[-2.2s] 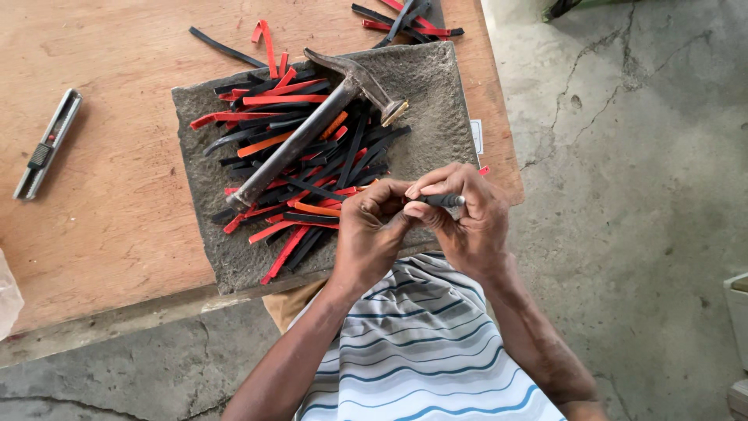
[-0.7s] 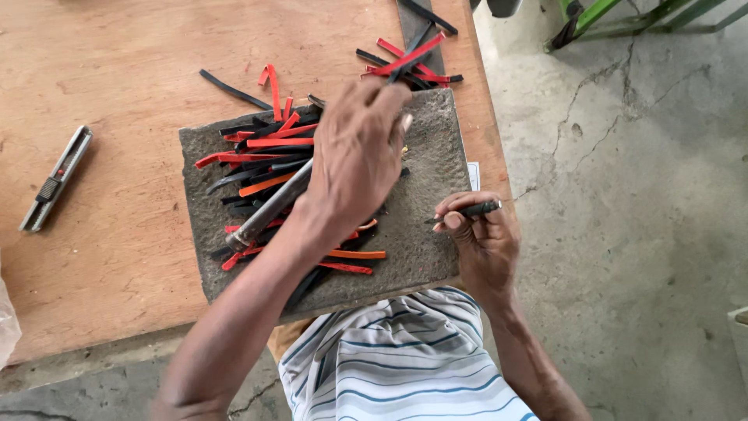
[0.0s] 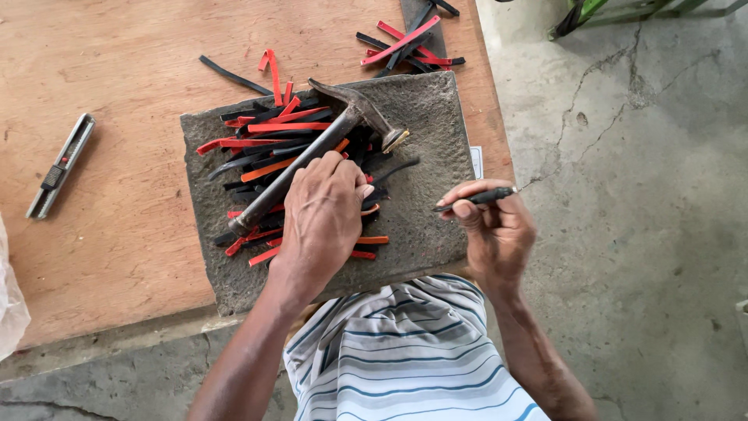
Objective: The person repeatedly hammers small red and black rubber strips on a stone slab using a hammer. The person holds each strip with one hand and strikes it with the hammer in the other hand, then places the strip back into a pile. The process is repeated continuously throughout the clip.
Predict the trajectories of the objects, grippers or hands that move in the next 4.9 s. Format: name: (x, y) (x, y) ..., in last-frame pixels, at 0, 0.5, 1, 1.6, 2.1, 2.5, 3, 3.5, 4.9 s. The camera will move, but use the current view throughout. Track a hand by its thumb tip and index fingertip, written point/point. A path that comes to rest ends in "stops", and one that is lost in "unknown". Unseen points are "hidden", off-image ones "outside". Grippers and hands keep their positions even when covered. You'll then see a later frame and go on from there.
metal claw hammer: (316, 150) (316, 150) (316, 150) (316, 150) (316, 150) (316, 150) (298, 145) (297, 141) (291, 128)
black-handled metal hole punch: (477, 199) (526, 189) (454, 211) (444, 206) (438, 207) (435, 210) (421, 215) stops
black rubber strip: (392, 171) (454, 220) (422, 220) (418, 218) (410, 221) (407, 222) (401, 222) hidden hidden
left hand: (369, 186)/(359, 188) (431, 229)/(418, 214) (408, 232)/(402, 220) (408, 226)/(404, 217) (351, 203)/(351, 191) (319, 186)/(312, 168) (305, 163)/(282, 150) (302, 153)/(282, 139) (270, 174)/(276, 126)
right hand: (463, 206)/(464, 196) (505, 194)/(512, 181) (440, 218)/(444, 206) (427, 213)/(432, 204) (418, 215)/(422, 206) (413, 217)/(416, 208) (405, 221)/(404, 213) (403, 219)/(408, 208) (405, 226)/(406, 220)

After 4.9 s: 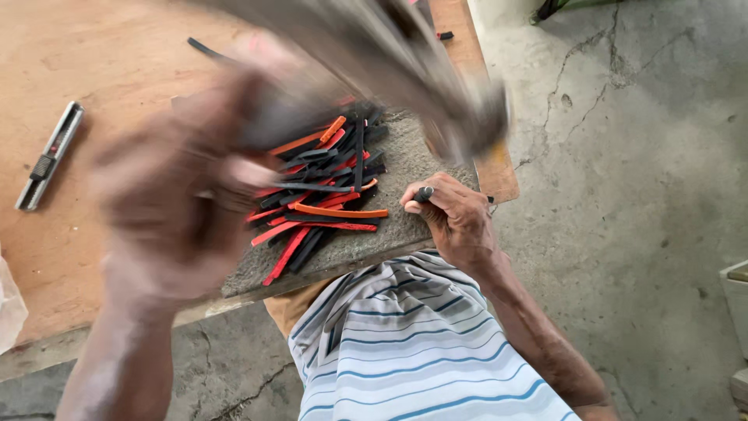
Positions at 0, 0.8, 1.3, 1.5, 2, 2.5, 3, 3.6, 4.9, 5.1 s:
metal claw hammer: (298, 99) (303, 103) (300, 121) (300, 121) (300, 121) (300, 121) (300, 121) (300, 121) (300, 113) (292, 110)
black-handled metal hole punch: (422, 195) (427, 177) (447, 172) (442, 176) (503, 153) (543, 152) (494, 169) (438, 182) (416, 186) (419, 184)
black rubber strip: hidden (408, 194) (405, 237) (406, 237) (410, 240) (443, 191) (445, 196) (410, 195) hidden hidden
left hand: (277, 152)/(281, 102) (317, 114)/(307, 72) (414, 198)/(416, 184) (412, 198)/(418, 185) (422, 204)/(416, 194) (440, 193)/(447, 162) (423, 209)/(436, 149) (338, 173)/(339, 138) (296, 128)/(280, 112) (299, 125)/(286, 101)
right hand: (408, 206)/(408, 200) (411, 188)/(412, 181) (423, 177)/(436, 170) (422, 183)/(428, 173) (479, 166)/(486, 148) (517, 159)/(518, 149) (476, 177)/(484, 162) (420, 188)/(427, 179) (401, 196)/(405, 186) (402, 195)/(403, 191)

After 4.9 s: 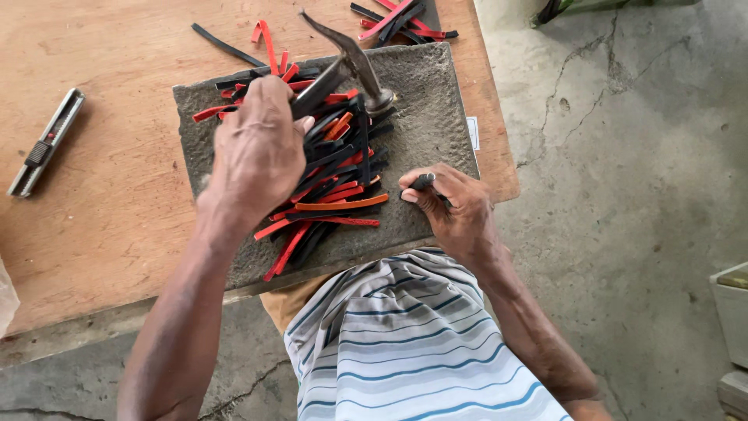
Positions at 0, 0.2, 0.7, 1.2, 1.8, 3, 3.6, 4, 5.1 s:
metal claw hammer: (306, 102) (301, 97) (298, 98) (272, 87) (338, 130) (301, 128) (301, 128) (302, 126) (364, 158)
black-handled metal hole punch: (421, 182) (424, 180) (417, 180) (420, 181) (424, 185) (468, 175) (478, 168) (453, 180) (428, 189)
black rubber strip: hidden hidden hidden hidden hidden (426, 201) (438, 193) (455, 183) (469, 174)
left hand: (302, 117)/(285, 100) (308, 113)/(296, 87) (285, 130)/(293, 71) (269, 124)/(253, 71) (333, 146)/(313, 135) (420, 201)/(416, 192) (434, 203)/(423, 183) (311, 158)/(285, 126) (344, 177)/(387, 114)
right hand: (406, 192)/(410, 182) (406, 190)/(407, 187) (402, 189)/(404, 185) (405, 191)/(407, 186) (406, 190)/(409, 185) (447, 178)/(457, 170) (455, 173)/(463, 164) (433, 185)/(437, 179) (416, 190)/(416, 186)

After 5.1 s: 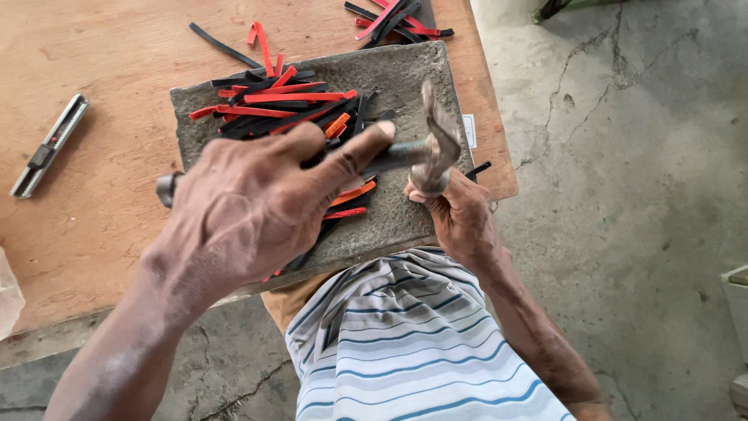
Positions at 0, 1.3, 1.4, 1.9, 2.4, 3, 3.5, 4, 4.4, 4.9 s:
metal claw hammer: (356, 160) (315, 129) stops
black-handled metal hole punch: (425, 191) (444, 189) (447, 188) (535, 198) (475, 187) (521, 180) (552, 171) (481, 178) (450, 184) (446, 183)
black rubber strip: (467, 175) (417, 199) (416, 197) (443, 182) (381, 36) stops
black rubber strip: (360, 149) (360, 149) (360, 149) (360, 149) (375, 152) (392, 156) (458, 192) (445, 197) (423, 194) (455, 186)
left hand: (336, 180)/(378, 118) (424, 201)/(420, 181) (426, 199)/(419, 179) (432, 186)/(427, 177) (382, 180)/(366, 174) (387, 192)/(387, 175) (425, 202)/(425, 192) (429, 209)/(419, 136) (399, 199)/(394, 130) (307, 150)/(307, 118)
right hand: (413, 191)/(414, 188) (420, 193)/(429, 184) (417, 194)/(437, 185) (506, 197)/(511, 184) (458, 196)/(463, 187) (501, 188)/(506, 169) (525, 172)/(537, 163) (463, 184)/(469, 171) (430, 189)/(435, 178) (427, 191)/(431, 180)

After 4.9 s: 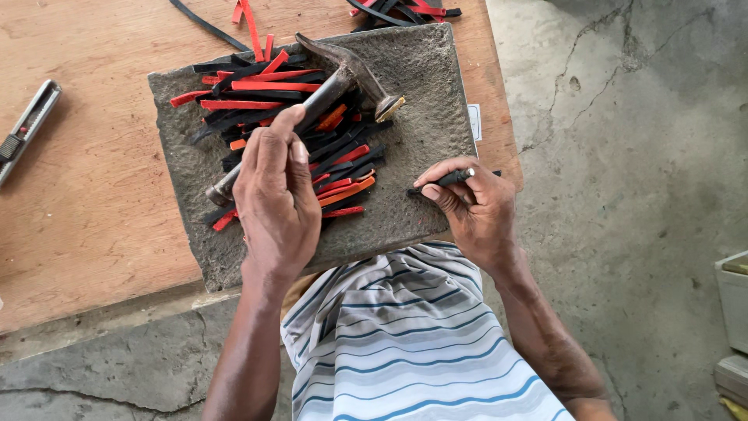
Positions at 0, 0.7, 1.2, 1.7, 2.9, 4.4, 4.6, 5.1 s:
metal claw hammer: (303, 116) (302, 115) (301, 114) (279, 88) (359, 165) (305, 106) stops
black-handled metal hole punch: (446, 179) (446, 176) (436, 182) (427, 181) (429, 185) (450, 175) (457, 175) (502, 162)
black rubber strip: (456, 182) (419, 190) (452, 184) (476, 178) (487, 186) (437, 215) (451, 239) (433, 242)
left hand: (297, 144)/(296, 109) (306, 139)/(284, 117) (303, 131)/(281, 113) (290, 111)/(266, 105) (335, 176)/(396, 112) (421, 191)/(425, 179) (424, 199)/(426, 188) (428, 203)/(415, 182)
right hand: (426, 188)/(430, 176) (425, 185)/(430, 177) (418, 190)/(422, 181) (413, 189)/(414, 180) (411, 191)/(413, 186) (425, 180)/(431, 171) (427, 187)/(433, 178) (476, 170)/(481, 154)

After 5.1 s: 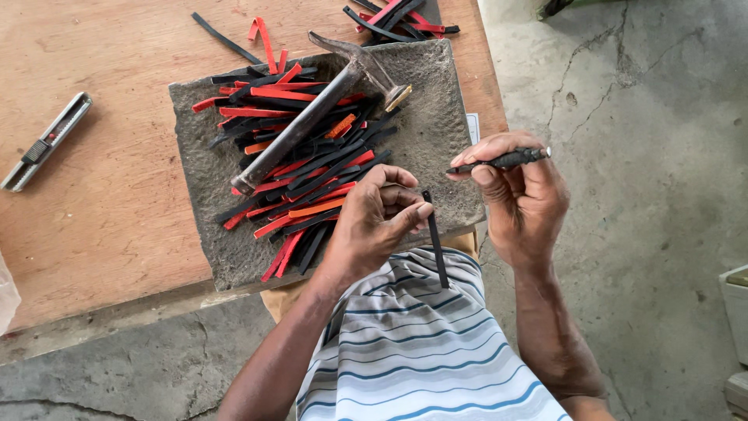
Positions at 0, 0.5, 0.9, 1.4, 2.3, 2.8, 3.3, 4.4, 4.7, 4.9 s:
metal claw hammer: (312, 113) (312, 113) (312, 113) (312, 113) (312, 120) (313, 105) (302, 109) (334, 130) (334, 128) (329, 133)
black-handled metal hole punch: (500, 161) (536, 167) (520, 173) (450, 185) (428, 190) (420, 191) (422, 188) (415, 190) (451, 174) (452, 176)
black rubber strip: (436, 240) (458, 190) (458, 200) (415, 201) (406, 202) (446, 200) (488, 197) (484, 200) (426, 192) (420, 192)
left hand: (431, 204)/(419, 185) (453, 184)/(467, 174) (427, 203)/(443, 156) (353, 165)/(352, 117) (312, 154)/(290, 122) (300, 120)/(290, 116) (288, 145)/(294, 84) (327, 171)/(340, 119) (343, 150)/(340, 105) (394, 201)/(390, 165)
right hand: (476, 169)/(481, 154) (509, 172)/(518, 167) (498, 176)/(503, 167) (430, 193)/(431, 184) (409, 200)/(414, 192) (405, 199)/(408, 190) (405, 200)/(408, 191) (409, 201)/(412, 195) (429, 188)/(429, 181) (432, 190)/(434, 179)

